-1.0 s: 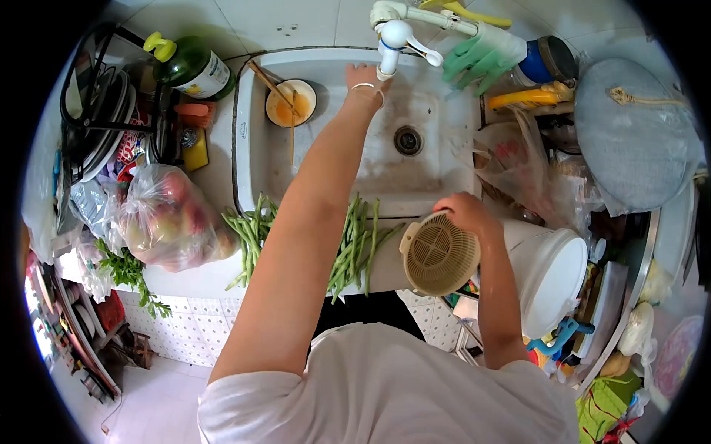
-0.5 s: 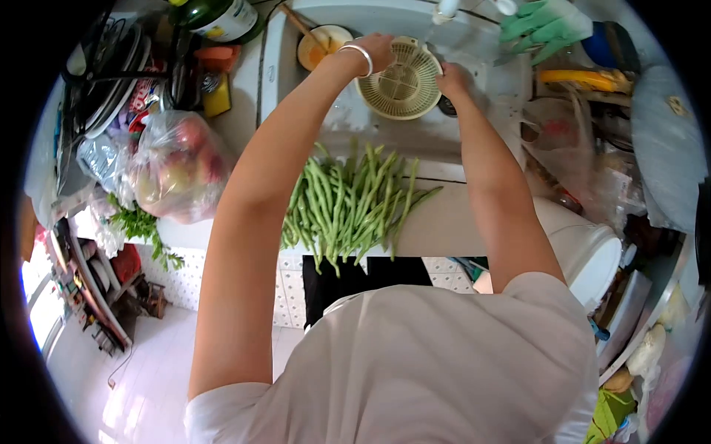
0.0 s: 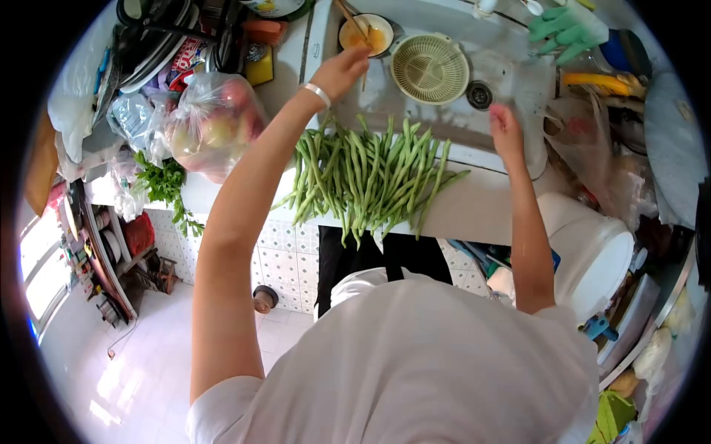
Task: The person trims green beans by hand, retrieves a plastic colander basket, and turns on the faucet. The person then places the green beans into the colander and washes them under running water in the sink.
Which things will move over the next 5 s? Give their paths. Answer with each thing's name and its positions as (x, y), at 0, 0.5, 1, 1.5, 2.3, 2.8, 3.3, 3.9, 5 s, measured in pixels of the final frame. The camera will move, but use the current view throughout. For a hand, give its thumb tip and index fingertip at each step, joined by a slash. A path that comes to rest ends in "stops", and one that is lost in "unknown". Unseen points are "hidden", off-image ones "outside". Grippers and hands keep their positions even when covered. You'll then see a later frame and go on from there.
beige plastic colander basket: (430, 69) (430, 69) (430, 69) (430, 69) (430, 69) (430, 69) (426, 67) (437, 66) (447, 58)
bunch of green beans: (367, 178) (364, 178) (350, 162) (387, 143) (427, 79) (431, 82) (427, 83) (435, 87) (437, 88)
left hand: (369, 66)/(367, 49) (322, 177)/(289, 147) (351, 164)/(308, 144) (398, 140)/(374, 121) (397, 86)/(402, 73) (424, 59)/(409, 46) (400, 64)/(389, 60) (423, 46)/(420, 45) (429, 63)/(414, 54)
right hand: (490, 116)/(492, 106) (418, 187)/(431, 178) (359, 174)/(372, 149) (400, 147)/(394, 139) (435, 73)/(450, 69) (439, 70)/(449, 71) (438, 54)/(443, 50) (455, 65)/(467, 58) (450, 66)/(461, 61)

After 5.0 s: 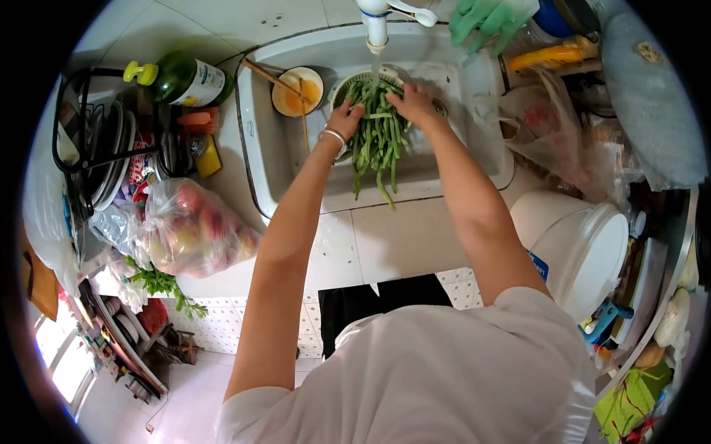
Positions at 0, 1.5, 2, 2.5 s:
bunch of green beans: (377, 129) (377, 109) stops
left hand: (362, 104)/(348, 97) (350, 104)/(373, 101) (342, 108)/(368, 105) (350, 107)/(377, 110)
right hand: (386, 98)/(397, 87) (400, 140)/(402, 137) (396, 132)/(404, 136) (386, 135)/(394, 139)

